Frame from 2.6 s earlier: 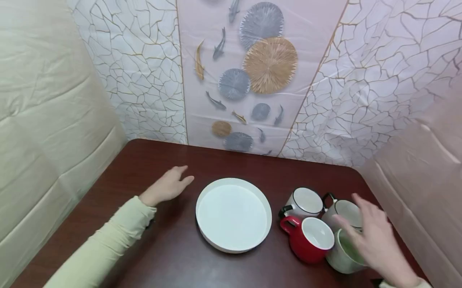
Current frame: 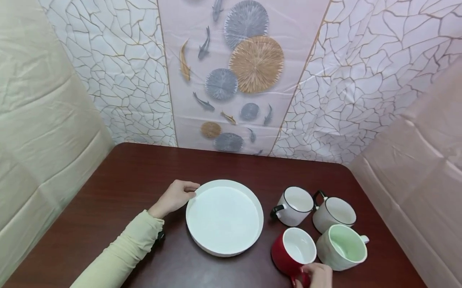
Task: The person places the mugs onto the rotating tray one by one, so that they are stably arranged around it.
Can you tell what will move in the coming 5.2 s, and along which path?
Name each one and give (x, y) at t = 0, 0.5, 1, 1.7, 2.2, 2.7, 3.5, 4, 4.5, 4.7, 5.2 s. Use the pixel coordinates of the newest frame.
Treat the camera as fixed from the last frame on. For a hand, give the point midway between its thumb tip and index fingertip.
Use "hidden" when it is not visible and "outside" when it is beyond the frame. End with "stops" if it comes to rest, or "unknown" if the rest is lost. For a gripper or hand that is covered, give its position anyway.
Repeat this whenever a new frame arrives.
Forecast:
red mug with white interior: hidden hidden (290, 235) (222, 192) (225, 190) (221, 192) stops
pale green mug: (341, 247) (341, 247) (341, 247) (341, 247) (341, 247) (341, 247) (344, 249) (342, 252) (341, 245) (313, 234) (251, 209)

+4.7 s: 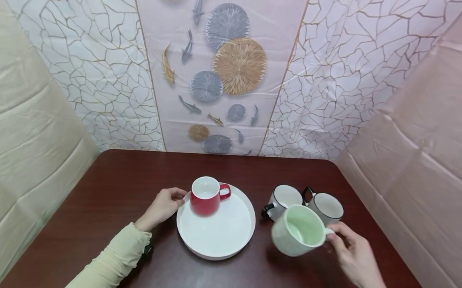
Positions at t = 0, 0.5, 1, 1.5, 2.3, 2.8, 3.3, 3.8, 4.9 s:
pale green mug: (299, 230) (237, 210) (231, 209) (232, 206) (233, 204) (205, 193) stops
white mug with black rim and handle: (284, 201) (284, 201) (284, 201) (284, 201) (284, 201) (291, 201) (287, 205) (288, 211) (261, 199)
left hand: (192, 197) (191, 197) (193, 194) (192, 194) (189, 194) (187, 200) (183, 203) (185, 205) (186, 206)
right hand: (328, 232) (263, 208) (256, 209) (257, 203) (262, 192) (268, 205) (281, 218) (301, 226) (284, 212)

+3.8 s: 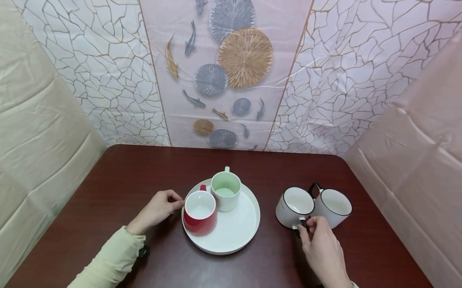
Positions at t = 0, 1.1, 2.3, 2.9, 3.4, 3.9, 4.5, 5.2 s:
white mug with black rim and handle: (295, 208) (266, 196) (240, 191) (240, 191) stops
larger white mug with black rim and handle: (332, 208) (332, 208) (332, 208) (332, 208) (332, 208) (331, 208) (320, 217) (314, 217)
right hand: (308, 224) (290, 210) (261, 201) (260, 202) (330, 184) (347, 189) (340, 193) (338, 213)

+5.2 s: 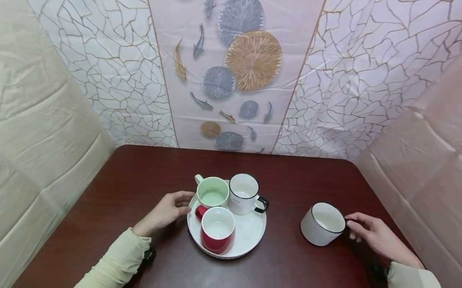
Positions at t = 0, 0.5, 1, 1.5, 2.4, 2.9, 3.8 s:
larger white mug with black rim and handle: (323, 224) (311, 224) (264, 220) (254, 217) (247, 221) stops
right hand: (348, 220) (339, 229) (293, 220) (280, 216) (270, 213) (270, 207) (269, 204)

